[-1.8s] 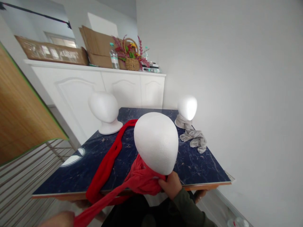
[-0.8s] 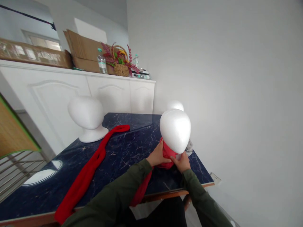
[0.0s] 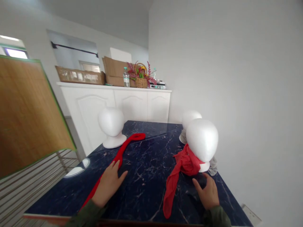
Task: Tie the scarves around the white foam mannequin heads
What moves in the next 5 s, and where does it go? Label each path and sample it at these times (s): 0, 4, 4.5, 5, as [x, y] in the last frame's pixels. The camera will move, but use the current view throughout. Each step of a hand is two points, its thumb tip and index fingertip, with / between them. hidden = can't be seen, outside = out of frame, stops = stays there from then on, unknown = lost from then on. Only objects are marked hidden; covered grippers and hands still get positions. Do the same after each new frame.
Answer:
bright red scarf: [118, 156] [143, 208] [141, 215] [137, 221]
left hand: [127, 170]/[121, 161] [113, 214]/[119, 206] [117, 209]/[117, 220] outside/[127, 224]
right hand: [194, 178]/[202, 173] [143, 213]/[144, 187] [142, 204]/[142, 199] [143, 215]/[146, 199]

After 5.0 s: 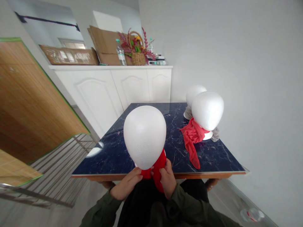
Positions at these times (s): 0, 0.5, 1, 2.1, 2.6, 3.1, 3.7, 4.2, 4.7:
white foam mannequin head: [144, 139] [144, 139] [144, 139] [144, 139] [144, 139] [144, 139] [144, 139] [146, 139] [244, 144]
bright red scarf: [157, 172] [155, 172] [154, 172] [153, 171] [160, 175] [163, 175] [162, 176] [158, 180] [226, 185]
left hand: [143, 176]/[150, 174] [150, 175]/[152, 170] [152, 172]/[151, 168] [147, 170]/[147, 169] [149, 165]/[149, 167] [151, 164]/[153, 164] [148, 166]/[148, 169] [148, 163]/[144, 149] [220, 175]/[209, 143]
right hand: [160, 169]/[160, 159] [153, 170]/[155, 170] [157, 173]/[154, 169] [154, 178]/[153, 169] [169, 177]/[170, 177] [191, 206]/[195, 199] [192, 188]/[191, 187] [152, 168]/[158, 145] unknown

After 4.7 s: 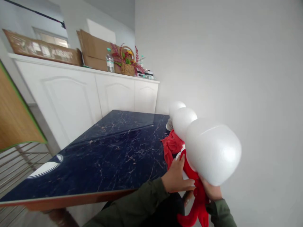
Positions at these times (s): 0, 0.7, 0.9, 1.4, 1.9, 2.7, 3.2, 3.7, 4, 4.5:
white foam mannequin head: [210, 153] [203, 153] stops
bright red scarf: [198, 195] [201, 182] [200, 185] stops
left hand: [193, 185]/[185, 154] [147, 169]/[148, 158] [137, 167]/[136, 160] stops

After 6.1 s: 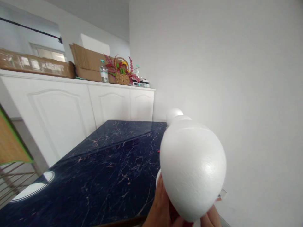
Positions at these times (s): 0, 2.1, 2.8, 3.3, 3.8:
white foam mannequin head: [192, 172] [132, 147] stops
bright red scarf: [182, 222] [112, 170] [121, 104] [54, 202] [94, 180]
left hand: [182, 213]/[169, 177] [90, 159]/[88, 155] [68, 99]/[71, 103] [24, 139]/[25, 135] [108, 145]/[107, 142]
right hand: [196, 207]/[192, 194] [152, 148]/[151, 150] [160, 112]/[163, 114] outside [85, 197]/[88, 181]

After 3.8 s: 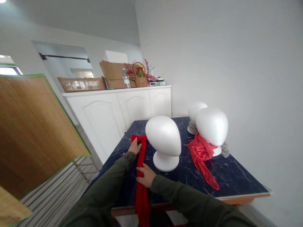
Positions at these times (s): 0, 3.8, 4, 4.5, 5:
white foam mannequin head: [212, 129] [187, 141] [185, 144] [182, 144] [182, 144]
coral pink scarf: [201, 152] [198, 167] [190, 173] [164, 152] [161, 95]
bright red scarf: [141, 167] [146, 188] stops
left hand: [143, 140]/[141, 138] [188, 170]/[189, 170] [185, 183]/[185, 180] unknown

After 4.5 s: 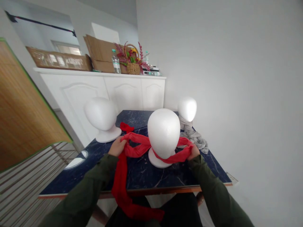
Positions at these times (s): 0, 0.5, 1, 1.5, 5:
coral pink scarf: [141, 144] [142, 85] [125, 149] [137, 151] [136, 147]
right hand: [190, 137]/[186, 138] [187, 84]/[186, 87] [136, 168]/[131, 168] [175, 165]/[175, 164] [182, 135]/[186, 128]

